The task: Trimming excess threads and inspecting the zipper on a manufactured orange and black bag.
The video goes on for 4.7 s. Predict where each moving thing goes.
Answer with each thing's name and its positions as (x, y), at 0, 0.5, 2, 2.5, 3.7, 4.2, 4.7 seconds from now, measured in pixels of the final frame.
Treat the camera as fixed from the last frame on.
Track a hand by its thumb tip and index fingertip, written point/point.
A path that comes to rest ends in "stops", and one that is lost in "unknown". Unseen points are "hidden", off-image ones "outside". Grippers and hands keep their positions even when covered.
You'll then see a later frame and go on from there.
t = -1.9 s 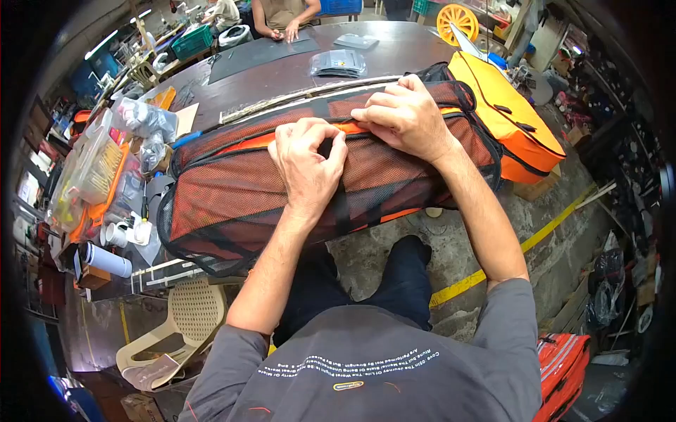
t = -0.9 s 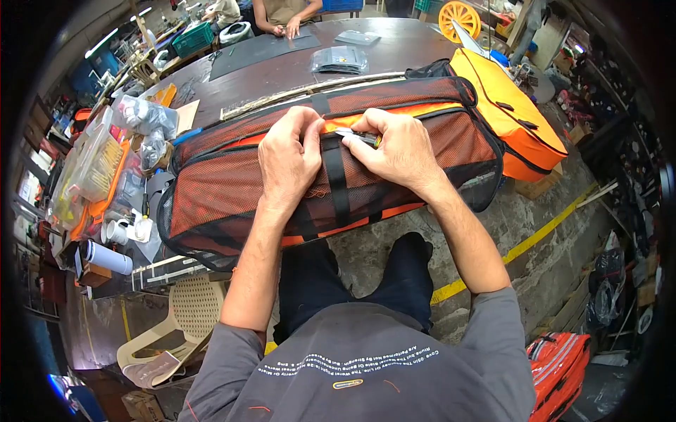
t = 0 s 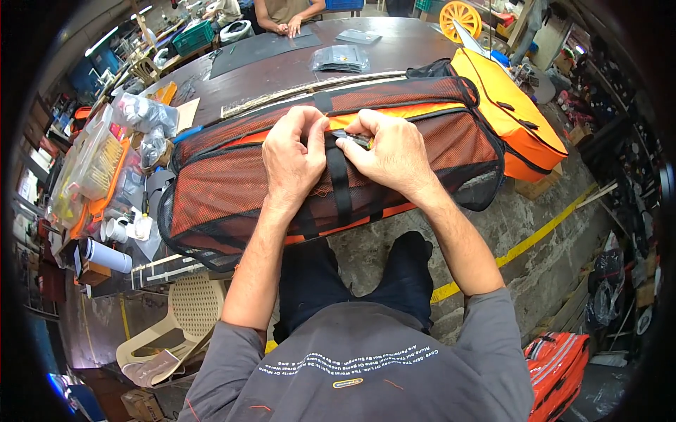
orange and black mesh bag: (335, 166) (332, 163) (308, 164) (315, 167) (311, 171) stops
metal thread snips: (355, 138) (368, 147) (309, 123) (326, 145) (300, 170) (300, 168) (310, 161)
left hand: (320, 121)/(317, 120) (280, 206)/(286, 238) (249, 141)/(248, 140) (251, 150)/(249, 145) (255, 159)/(257, 152) (256, 165)/(255, 161) (268, 164)/(266, 162)
right hand: (341, 144)/(355, 133) (354, 154)/(362, 140) (293, 131)/(307, 105) (309, 150)/(316, 130) (285, 177)/(299, 168) (291, 173)/(302, 162) (299, 164)/(307, 154)

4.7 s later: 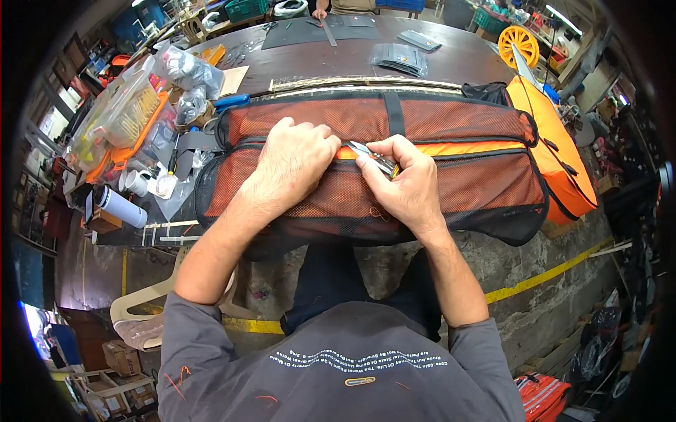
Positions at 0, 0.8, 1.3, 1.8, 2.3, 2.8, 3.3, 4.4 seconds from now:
metal thread snips: (374, 159) (375, 162) (365, 162) (356, 128) (367, 152) (359, 165) (339, 131) hidden
left hand: (326, 151)/(324, 148) (323, 153)/(326, 146) (291, 125)/(293, 126) (294, 153)/(293, 149) (309, 165)/(305, 154) (289, 139)/(288, 140) (307, 152)/(304, 149) (313, 134)/(307, 133)
right hand: (363, 160)/(372, 151) (363, 163)/(372, 154) (354, 163)/(363, 154) (343, 127)/(352, 121) (352, 153)/(363, 147) (343, 165)/(354, 159) (333, 138)/(341, 129) (338, 129)/(338, 125)

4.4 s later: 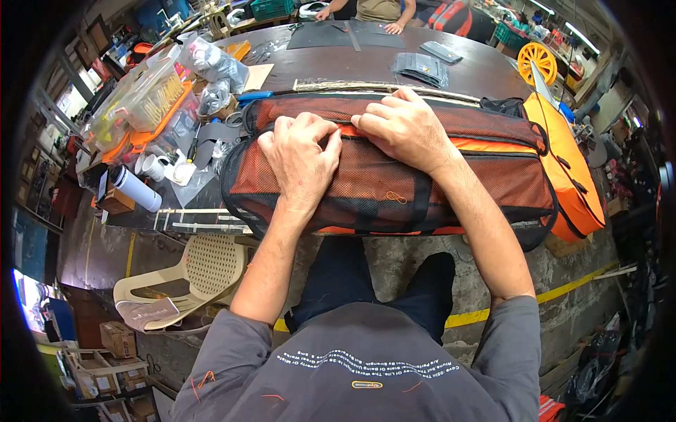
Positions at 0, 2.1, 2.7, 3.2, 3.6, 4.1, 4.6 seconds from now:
metal thread snips: hidden (357, 135) (344, 141) (362, 205) (371, 139) (420, 166) (344, 145)
left hand: (338, 133)/(333, 131) (329, 120)/(329, 116) (172, 145)/(172, 137) (311, 141)/(305, 138) (310, 149)/(300, 146) (299, 142)/(299, 136) (290, 133)/(290, 129)
right hand: (363, 130)/(364, 125) (346, 134)/(358, 128) (343, 144)/(350, 139) (361, 208)/(359, 201) (370, 141)/(368, 123) (396, 159)/(399, 151) (329, 149)/(338, 138)

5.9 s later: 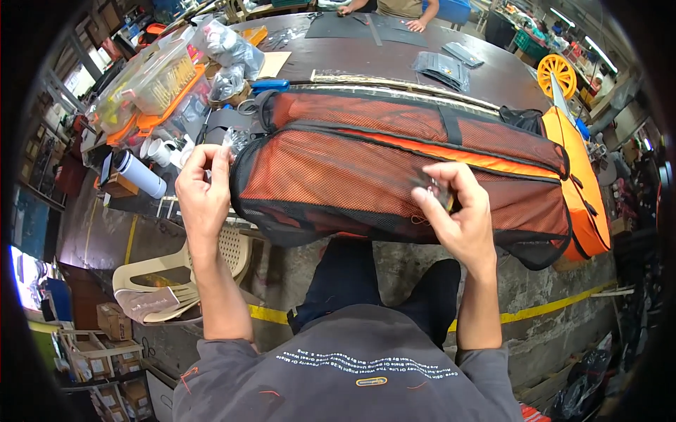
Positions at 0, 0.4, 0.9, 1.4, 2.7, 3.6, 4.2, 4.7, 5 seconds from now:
orange and black mesh bag: (401, 172) (418, 182) (419, 179) (420, 179) (425, 179) (423, 180) stops
metal thread snips: (438, 191) (426, 236) (431, 236) (434, 227) (430, 177) (414, 176) stops
left hand: (221, 148)/(223, 153) (397, 165)/(399, 159) (412, 164)/(409, 161) (421, 163)/(417, 160) (400, 149)/(405, 144) (401, 155)/(404, 150) stops
right hand: (413, 196)/(424, 176) (409, 242)/(418, 221) (408, 243)/(420, 222) (414, 232)/(426, 217) (423, 172)/(434, 173) (410, 177)/(423, 177) (415, 179)/(428, 178) stops

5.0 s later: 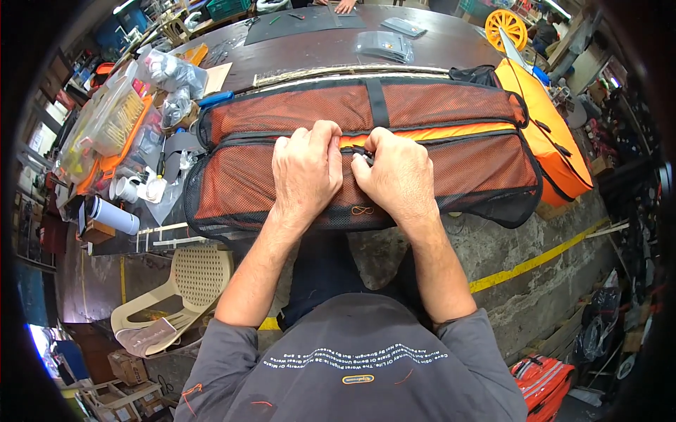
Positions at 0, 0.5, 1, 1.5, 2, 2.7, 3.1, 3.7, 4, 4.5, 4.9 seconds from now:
metal thread snips: (362, 154) (363, 154) (383, 153) (384, 159) (380, 158) (366, 111) (364, 114) (374, 127) hidden hidden hidden
left hand: (334, 139)/(335, 132) (335, 138)/(335, 133) (340, 142)/(337, 137) (348, 144)/(340, 142) (336, 133)/(328, 134) (346, 135)/(339, 130) (350, 134)/(342, 135) (351, 141)/(343, 139) (351, 142)/(343, 140) (350, 138)/(341, 134) (351, 134)/(344, 135)
right hand: (359, 156)/(373, 148) (357, 154)/(372, 147) (368, 145)/(380, 139) (369, 155)/(384, 150) (369, 154)/(380, 153) (361, 121)/(374, 113) (358, 127)/(368, 108) (380, 142)/(382, 120) (386, 138)/(379, 127) (386, 137)/(387, 126) (384, 135)/(380, 125)

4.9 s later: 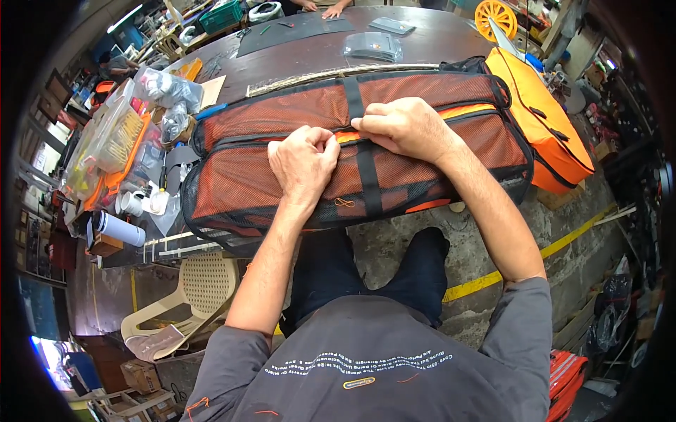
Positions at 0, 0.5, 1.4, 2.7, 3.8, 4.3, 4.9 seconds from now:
orange and black mesh bag: (354, 152) (354, 153) (353, 154) (351, 153) (344, 154) (347, 154) (333, 154)
metal thread snips: hidden hidden hidden (386, 131) (350, 123) (417, 157) (424, 182)
left hand: (334, 137)/(328, 138) (334, 139)/(328, 140) (336, 140)/(329, 141) (289, 145)/(284, 144) (290, 128)/(289, 125) (309, 153)/(302, 151) (139, 202)/(109, 180)
right hand: (365, 135)/(359, 125) (362, 136)/(349, 127) (359, 138)/(352, 129) (372, 139)/(378, 119) (333, 122)/(346, 118) (405, 155)/(412, 145) (413, 184)/(420, 171)

